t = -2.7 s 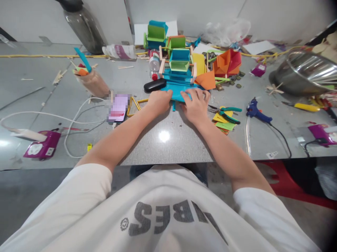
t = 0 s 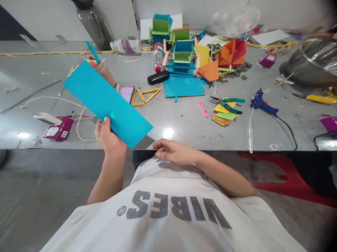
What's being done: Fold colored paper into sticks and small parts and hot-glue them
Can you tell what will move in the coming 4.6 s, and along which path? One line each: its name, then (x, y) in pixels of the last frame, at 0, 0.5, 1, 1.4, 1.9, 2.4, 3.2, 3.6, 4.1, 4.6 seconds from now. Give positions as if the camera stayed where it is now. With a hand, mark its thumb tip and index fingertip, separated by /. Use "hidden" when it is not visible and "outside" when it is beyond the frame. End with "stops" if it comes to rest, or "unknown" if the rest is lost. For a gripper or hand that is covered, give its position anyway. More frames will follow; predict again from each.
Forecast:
long blue paper sheet: (107, 103) (149, 124) (159, 132) (163, 137) (164, 137) (167, 136) (171, 136) stops
left hand: (108, 116)/(109, 123) (153, 130)/(147, 139) (158, 149)/(159, 143) (160, 150)/(160, 150) (161, 147)/(160, 150) (150, 145)/(147, 148) (148, 143)/(143, 146) (147, 142)/(139, 145) (147, 141)/(139, 145) (145, 141)/(141, 141)
right hand: (158, 150)/(154, 147) (165, 144)/(159, 139) (182, 142)/(176, 141) (188, 148)/(183, 147) (177, 149)/(177, 151) (178, 147)/(180, 150) (195, 145)/(197, 147) (195, 145)/(199, 148) (168, 146)/(173, 148) (169, 145)/(174, 147)

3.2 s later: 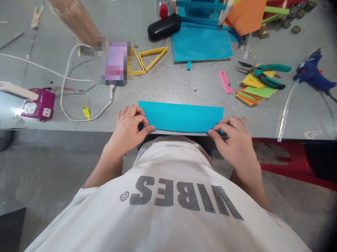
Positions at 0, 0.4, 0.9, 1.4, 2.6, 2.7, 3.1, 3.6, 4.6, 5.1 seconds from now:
left hand: (152, 126)/(146, 129) (151, 124)/(141, 128) (150, 123)/(141, 128) (148, 123)/(143, 123) (169, 143)/(173, 121) (169, 143)/(176, 124) (167, 142)/(176, 124) (175, 140)/(186, 128) (177, 142)/(191, 130) (187, 141)/(199, 131)
right hand: (210, 130)/(212, 133) (209, 130)/(214, 134) (177, 131)/(181, 133) (177, 128)/(182, 131) (177, 127)/(184, 130) (178, 127)/(184, 130) (186, 128)/(193, 130) (188, 129)/(194, 129) (217, 130)/(218, 135) (203, 128)/(204, 130)

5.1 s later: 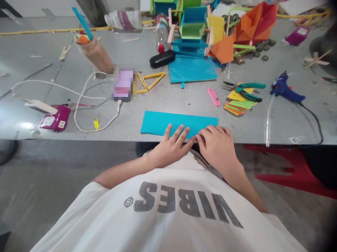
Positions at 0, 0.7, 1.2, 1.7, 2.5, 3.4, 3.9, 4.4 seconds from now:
left hand: (185, 149)/(195, 138) (187, 150)/(200, 137) (186, 147)/(199, 133) (186, 150)/(198, 132) (172, 146)/(176, 127) (163, 145)/(168, 138) (160, 142)/(156, 144) (158, 141)/(155, 142)
right hand: (198, 135)/(200, 138) (213, 138)/(212, 138) (204, 132)/(207, 134) (211, 130)/(214, 134) (196, 143)/(193, 136) (193, 143)/(191, 138) (195, 142)/(197, 144) (196, 139)/(198, 142)

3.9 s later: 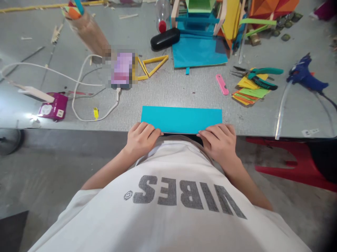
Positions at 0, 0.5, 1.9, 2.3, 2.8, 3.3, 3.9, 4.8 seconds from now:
long blue paper sheet: (182, 120) (183, 121) (184, 118) (184, 118) (183, 118) (186, 115) stops
left hand: (162, 133)/(158, 135) (160, 132)/(157, 133) (151, 125)/(147, 128) (148, 126)/(143, 128) (149, 133)/(160, 127) (166, 140)/(168, 122) (174, 140)/(174, 122) (182, 139)/(186, 123)
right hand: (199, 133)/(200, 136) (200, 131)/(201, 134) (183, 127)/(184, 131) (181, 125)/(184, 130) (180, 125)/(184, 130) (182, 122)/(186, 126) (183, 122)/(185, 126) (196, 122)/(198, 124)

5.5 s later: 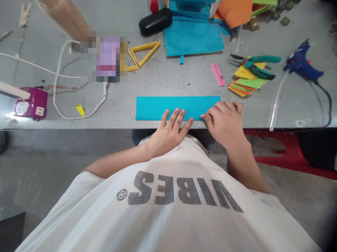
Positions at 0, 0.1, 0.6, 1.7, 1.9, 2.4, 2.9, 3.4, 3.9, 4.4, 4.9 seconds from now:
left hand: (181, 132)/(192, 119) (180, 133)/(193, 119) (183, 133)/(192, 119) (183, 134)/(188, 118) (169, 132)/(170, 116) (158, 129)/(159, 126) (149, 121)/(147, 125) (143, 120)/(138, 124) (149, 128)/(160, 123) (162, 136)/(163, 119) (161, 136)/(163, 120)
right hand: (202, 114)/(206, 118) (207, 114)/(210, 118) (210, 114)/(213, 117) (194, 129)/(192, 119) (193, 130)/(191, 120) (196, 129)/(194, 128) (203, 122)/(205, 127) (208, 119)/(213, 124) (210, 119)/(210, 119) (185, 132)/(177, 128) (176, 137)/(167, 125)

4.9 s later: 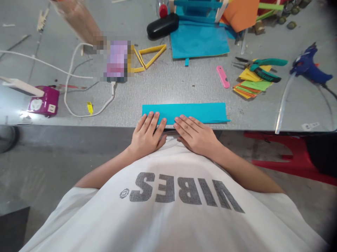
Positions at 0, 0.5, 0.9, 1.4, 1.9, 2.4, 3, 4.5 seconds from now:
long blue paper sheet: (184, 113) (184, 114) (182, 118) (182, 118) (183, 116) (185, 117) (180, 115) (178, 118)
left hand: (165, 136)/(168, 120) (165, 136)/(166, 119) (168, 129)/(172, 126) (173, 126)/(174, 128) (157, 119)/(154, 124) (150, 119)/(150, 120) (160, 130)/(166, 122) (163, 121)/(162, 124)
right hand: (179, 137)/(171, 125) (208, 136)/(208, 122) (203, 131)/(197, 128) (194, 127)/(192, 130) (208, 122)/(210, 127) (218, 121)/(218, 122) (170, 134)/(161, 124) (189, 124)/(191, 129)

